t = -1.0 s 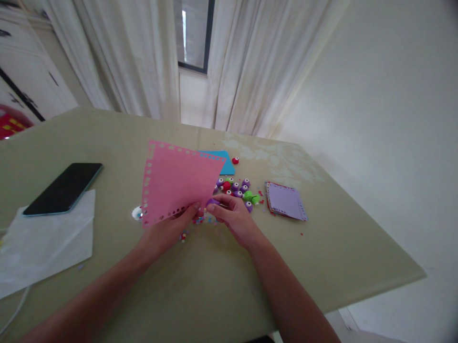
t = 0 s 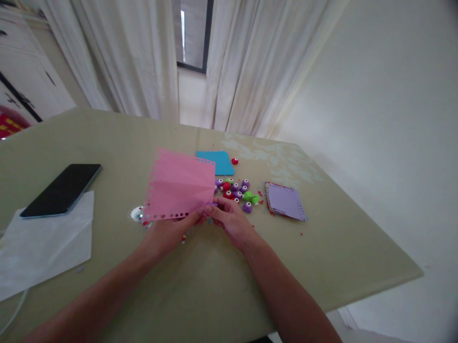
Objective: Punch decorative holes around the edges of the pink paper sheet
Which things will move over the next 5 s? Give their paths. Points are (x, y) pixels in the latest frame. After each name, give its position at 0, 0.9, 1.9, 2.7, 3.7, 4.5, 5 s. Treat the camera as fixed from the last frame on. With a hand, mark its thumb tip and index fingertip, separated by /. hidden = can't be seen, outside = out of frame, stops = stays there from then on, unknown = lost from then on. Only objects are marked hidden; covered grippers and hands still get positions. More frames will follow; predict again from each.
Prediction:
pink paper sheet: (180, 186) (166, 170) (172, 171) (176, 174) (181, 179) (183, 182) (175, 178)
purple craft punch: (213, 206) hidden (218, 219) stops
green craft punch: hidden (206, 196) (214, 199) (214, 200) (213, 202) (213, 204) (220, 196)
left hand: (203, 206)/(200, 217) (185, 193)/(186, 201) (195, 199)/(192, 210) (199, 202)/(197, 210) (201, 206)/(201, 214) (203, 207)/(202, 217) (199, 204)/(198, 214)
right hand: (203, 207)/(203, 209) (205, 203)/(206, 192) (210, 203)/(213, 188) (210, 202)/(212, 190) (206, 206)/(205, 200) (205, 204)/(203, 206) (212, 197)/(214, 191)

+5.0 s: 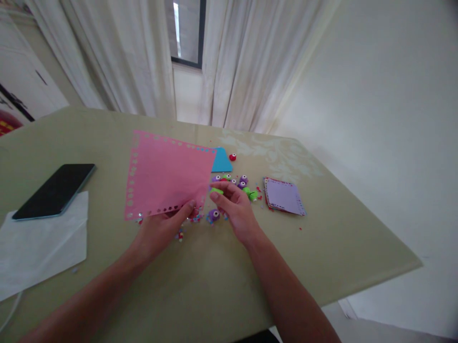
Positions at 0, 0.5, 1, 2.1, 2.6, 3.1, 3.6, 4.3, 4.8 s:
pink paper sheet: (170, 175) (159, 172) (160, 169) (182, 181) (179, 184) (179, 183) (168, 184) (154, 179) (153, 178)
green craft punch: (217, 192) (194, 211) stops
purple craft punch: hidden (214, 187) (216, 192) (212, 196) (212, 197) (211, 199) (211, 196) (202, 209) (202, 209)
left hand: (196, 201)/(195, 211) (189, 196)/(189, 212) (187, 194)/(188, 205) (199, 205)/(198, 212) (201, 207)/(199, 212) (201, 207)/(198, 212) (197, 204)/(191, 208) (189, 196)/(188, 217) (187, 194)/(188, 207)
right hand: (209, 194)/(211, 188) (202, 203)/(200, 193) (214, 194)/(213, 190) (208, 197)/(209, 192) (206, 197)/(207, 194) (203, 201)/(206, 198) (205, 199)/(209, 189) (227, 190)/(225, 184) (218, 192)/(221, 187)

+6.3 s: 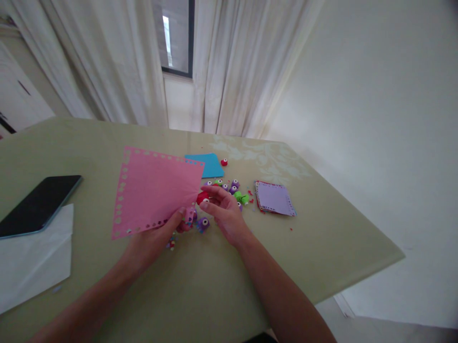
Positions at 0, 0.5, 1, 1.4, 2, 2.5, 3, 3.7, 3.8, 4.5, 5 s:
pink paper sheet: (157, 190) (155, 189) (157, 192) (166, 195) (166, 196) (165, 196) (157, 196) (144, 195) (145, 194) (164, 194) (169, 193)
red craft punch: (203, 198) (201, 197) (201, 199) (200, 202) (201, 201) (201, 200) (210, 192) (201, 214) stops
red craft punch: (215, 188) (215, 188) (215, 188) (215, 188) (215, 188) (215, 188) (215, 188) (215, 188) (214, 190) (205, 198) (204, 199)
right hand: (199, 205)/(202, 189) (199, 205)/(202, 190) (197, 207)/(200, 192) (198, 205)/(200, 196) (195, 203)/(195, 201) (194, 201)/(194, 200) (202, 195)/(204, 191) (216, 194)/(216, 185) (212, 197)/(213, 187) (203, 201)/(203, 193) (201, 204)/(203, 194)

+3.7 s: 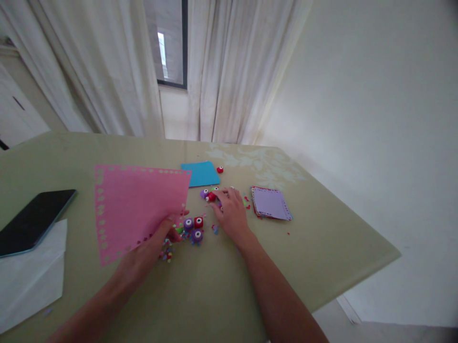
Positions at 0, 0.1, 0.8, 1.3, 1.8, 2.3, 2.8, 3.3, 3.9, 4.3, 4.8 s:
pink paper sheet: (140, 207) (141, 206) (160, 204) (165, 203) (168, 205) (170, 204) (172, 206) (173, 204) (172, 210) (168, 207) (178, 192)
red craft punch: (211, 197) (210, 198) (199, 207) (198, 208) (198, 208) (195, 209) (195, 211) (195, 211) (197, 211) stops
left hand: (173, 214)/(176, 237) (173, 214)/(175, 239) (179, 220)/(177, 245) (181, 222)/(179, 244) (183, 224)/(177, 249) (186, 225)/(176, 253) (187, 228)/(175, 255) (186, 229)/(175, 252) (191, 230)/(177, 253) (188, 229)/(177, 257) (188, 221)/(181, 245)
right hand: (213, 202)/(212, 193) (209, 204)/(210, 194) (199, 210)/(199, 202) (197, 212)/(199, 203) (197, 213)/(198, 203) (199, 208)/(198, 204) (195, 212)/(193, 207) (194, 213)/(190, 208) (191, 216)/(191, 211) (196, 209)/(196, 207) (200, 208)/(201, 205)

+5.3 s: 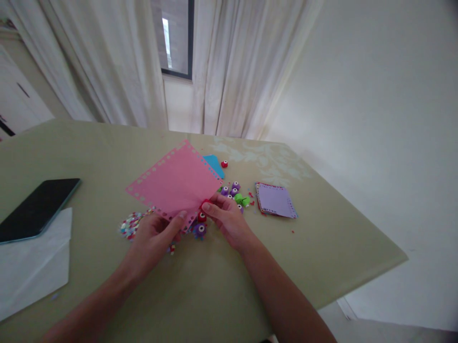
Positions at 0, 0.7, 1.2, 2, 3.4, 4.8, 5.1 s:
pink paper sheet: (178, 183) (161, 195) (184, 189) (208, 185) (180, 188) (170, 194) (170, 194)
red craft punch: (205, 205) (201, 211) (203, 209) (202, 215) (202, 206) stops
left hand: (190, 214)/(180, 235) (182, 209)/(180, 207) (171, 217)/(188, 210) (192, 224)/(199, 210) unknown
right hand: (202, 206)/(202, 201) (201, 205)/(199, 210) (206, 196)/(197, 212) (202, 206)/(198, 220) (195, 207)/(207, 197) (202, 203)/(205, 208) (202, 203)/(204, 207)

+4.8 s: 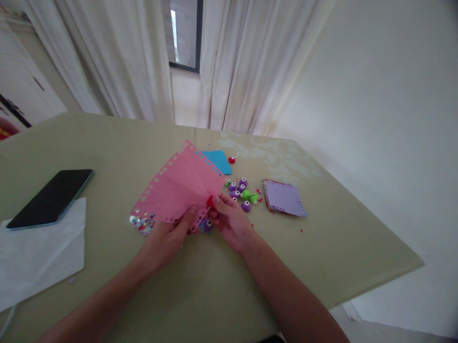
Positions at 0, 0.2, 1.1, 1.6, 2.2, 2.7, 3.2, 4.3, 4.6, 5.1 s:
pink paper sheet: (180, 188) (179, 188) (177, 184) (177, 184) (177, 184) (177, 188) (177, 190) (162, 178) (155, 171) (147, 166)
right hand: (212, 198)/(214, 203) (212, 198)/(213, 202) (212, 198)/(213, 200) (208, 201)/(208, 198) (211, 200)/(210, 197) (209, 201)/(208, 199) (206, 204)/(206, 199) (211, 204)/(211, 191) (218, 209)/(212, 198) (231, 189)/(227, 184)

